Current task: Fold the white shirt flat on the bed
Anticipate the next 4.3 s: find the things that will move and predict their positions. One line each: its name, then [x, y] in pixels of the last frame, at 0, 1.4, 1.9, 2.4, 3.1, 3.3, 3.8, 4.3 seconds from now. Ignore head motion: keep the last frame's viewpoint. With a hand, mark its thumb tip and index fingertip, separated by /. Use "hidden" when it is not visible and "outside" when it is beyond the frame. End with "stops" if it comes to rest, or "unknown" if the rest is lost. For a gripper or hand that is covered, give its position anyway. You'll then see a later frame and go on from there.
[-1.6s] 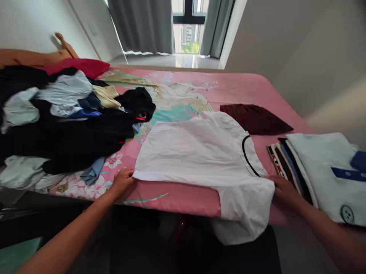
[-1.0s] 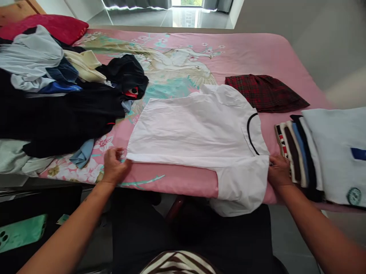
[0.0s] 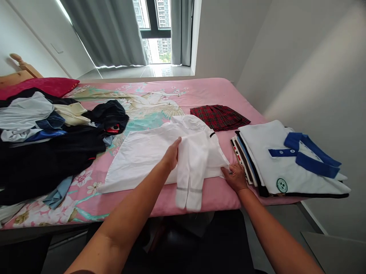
right hand: [224, 168]/[229, 174] [222, 162]/[225, 168] [223, 166]/[225, 171] [223, 165]/[225, 169] [193, 181]/[190, 177] [181, 190]/[178, 178] [182, 189]/[181, 177] [192, 186]/[193, 172]

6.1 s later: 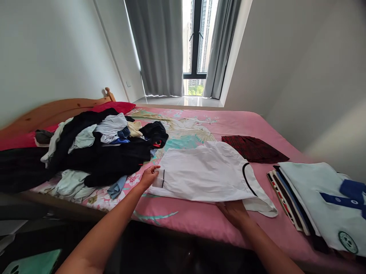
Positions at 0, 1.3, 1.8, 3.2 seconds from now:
left hand: [160, 172]/[161, 168] [176, 185]/[175, 176] [207, 171]/[206, 168] [199, 185]/[200, 175]
right hand: [218, 202]/[221, 187] [218, 200]/[223, 184] [226, 206]/[227, 194] [226, 191]/[228, 181]

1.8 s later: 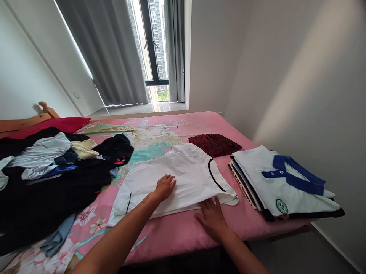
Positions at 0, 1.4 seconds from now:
left hand: [174, 181]/[175, 178] [169, 199]/[169, 187]
right hand: [196, 214]/[197, 200] [196, 197]/[197, 186]

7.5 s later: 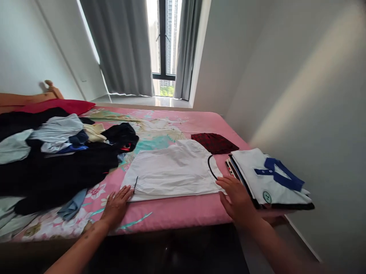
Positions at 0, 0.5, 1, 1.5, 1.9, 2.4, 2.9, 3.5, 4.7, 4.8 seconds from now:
white long-sleeved shirt with black trim: [172, 172] [175, 172] [170, 188] [170, 190] [170, 190] [170, 190] [167, 186] [167, 182] stops
left hand: [122, 202]/[134, 190] [122, 195]/[134, 187] [99, 226]/[119, 211] [159, 204]/[161, 190] [158, 206]/[157, 191] [183, 189]/[185, 178] [184, 192]/[183, 181] [182, 189]/[184, 177] stops
right hand: [220, 192]/[216, 182] [214, 188]/[207, 182] [221, 210]/[210, 200] [177, 198]/[175, 186] [180, 197]/[179, 185] [190, 170]/[186, 170] [172, 151]/[169, 147] [182, 127]/[185, 120] [203, 172]/[206, 166] [201, 170]/[205, 164]

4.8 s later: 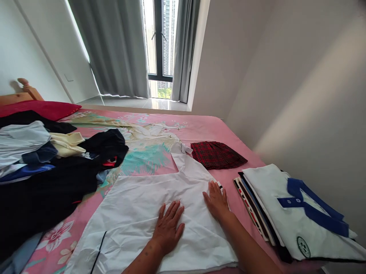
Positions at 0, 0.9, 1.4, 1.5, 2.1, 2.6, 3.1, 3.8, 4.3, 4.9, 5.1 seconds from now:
white long-sleeved shirt with black trim: [162, 219] [162, 219] [162, 219] [162, 219] [162, 219] [164, 217] [164, 223] [169, 242] [168, 239] [170, 231] [171, 234]
left hand: [181, 224]/[185, 207] [128, 192]/[126, 182] [129, 190]/[127, 180] [130, 190]/[127, 179] [117, 200]/[115, 189] [122, 184]/[129, 177] [113, 188]/[118, 189] [104, 222]/[111, 220] [113, 218]/[118, 209] [193, 184]/[187, 190] [194, 191]/[187, 194]
right hand: [205, 193]/[210, 184] [202, 199]/[206, 188] [202, 196]/[206, 186] [203, 195]/[206, 185] [207, 185]/[207, 183] [198, 168]/[201, 164] [202, 170]/[203, 169] [212, 199]/[212, 198] [218, 199]/[217, 192] [218, 200]/[216, 192] [220, 204]/[217, 197]

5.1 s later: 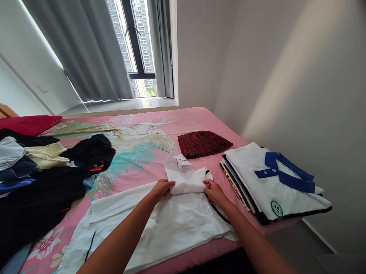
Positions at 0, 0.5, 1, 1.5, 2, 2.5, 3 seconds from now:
white long-sleeved shirt with black trim: [156, 221] [156, 218] [154, 215] [152, 220] [155, 220] [159, 221] [168, 221]
left hand: [178, 180]/[172, 183] [178, 167]/[176, 170] [175, 172]/[179, 171] [178, 182]/[181, 180] [174, 172]/[165, 169] [157, 164]/[159, 167] [115, 213]/[118, 219]
right hand: [205, 187]/[203, 181] [191, 204]/[188, 202] [193, 184]/[193, 172] [201, 176]/[196, 176] [203, 182]/[196, 179] [202, 182]/[197, 181] [198, 184]/[196, 182]

